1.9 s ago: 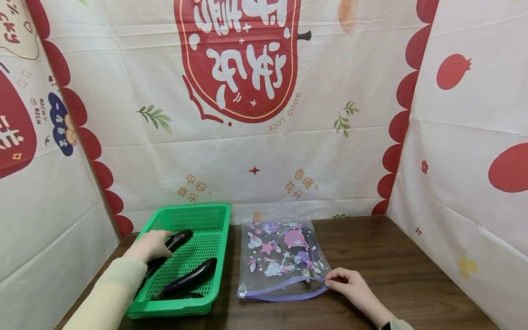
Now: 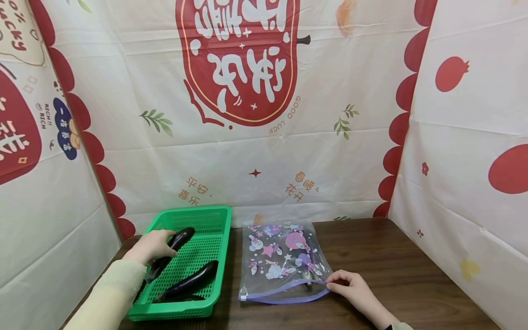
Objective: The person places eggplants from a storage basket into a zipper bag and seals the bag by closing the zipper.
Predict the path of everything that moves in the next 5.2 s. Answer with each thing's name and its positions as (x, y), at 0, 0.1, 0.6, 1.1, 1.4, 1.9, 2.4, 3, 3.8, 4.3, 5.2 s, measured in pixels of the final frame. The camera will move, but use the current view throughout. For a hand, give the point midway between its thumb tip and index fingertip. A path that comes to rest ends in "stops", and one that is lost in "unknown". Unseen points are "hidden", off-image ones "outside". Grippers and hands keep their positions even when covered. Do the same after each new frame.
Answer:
dark purple eggplant: (167, 250) (168, 250) (169, 250) (170, 251) (170, 249) (175, 249) (176, 249) (179, 249) (180, 251) (182, 250) (187, 246)
left hand: (185, 244) (185, 244) (186, 243) (187, 243) (188, 242) (193, 241) (194, 241) (196, 241) (197, 242) (199, 241) (204, 237)

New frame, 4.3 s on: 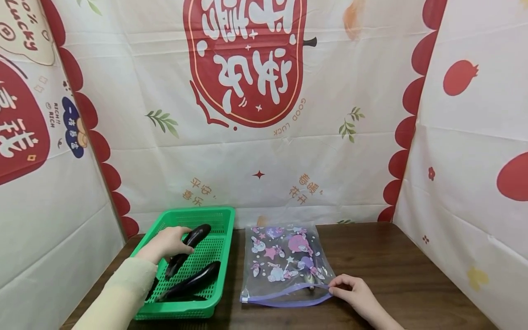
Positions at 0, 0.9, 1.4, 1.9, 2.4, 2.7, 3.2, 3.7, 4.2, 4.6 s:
dark purple eggplant: (185, 249) (190, 245) (190, 245) (196, 246) (197, 247) (200, 247) (204, 247) (208, 249) (213, 249) (216, 248)
left hand: (202, 241) (207, 237) (208, 236) (213, 237) (214, 238) (216, 238) (220, 238) (225, 240) (230, 241) (232, 239)

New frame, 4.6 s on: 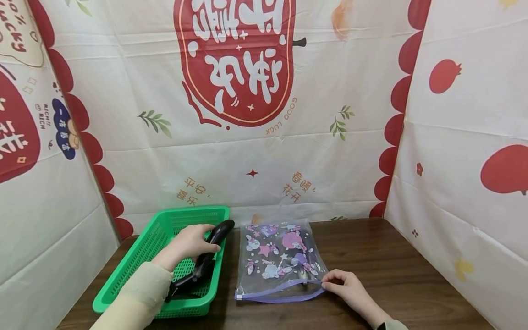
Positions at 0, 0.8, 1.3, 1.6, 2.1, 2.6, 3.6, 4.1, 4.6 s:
dark purple eggplant: (210, 247) (221, 246) (229, 248) (234, 250) (242, 253) (249, 258) (263, 272) (268, 284) (273, 296)
left hand: (226, 237) (239, 237) (247, 240) (251, 242) (259, 247) (266, 250) (283, 265) (289, 277) (292, 288)

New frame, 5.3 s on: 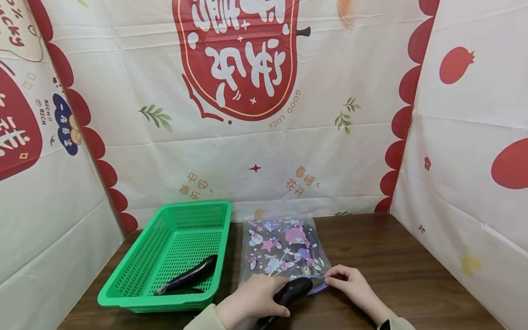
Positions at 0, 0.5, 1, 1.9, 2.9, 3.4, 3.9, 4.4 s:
dark purple eggplant: (280, 303) (278, 300) (276, 298) (277, 296) (279, 292) stops

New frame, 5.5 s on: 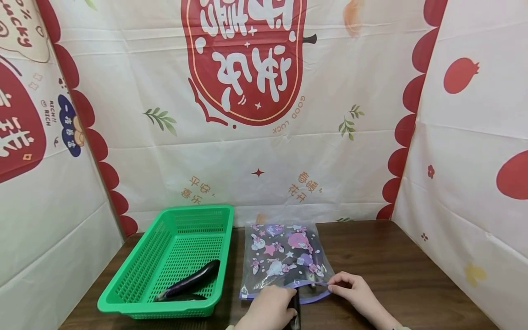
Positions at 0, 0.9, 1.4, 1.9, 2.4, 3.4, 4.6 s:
dark purple eggplant: (290, 293) (292, 291) (292, 284) (290, 271) (289, 260) stops
left hand: (304, 308) (308, 315) (314, 307) (315, 295) (313, 286) (316, 293) (313, 311)

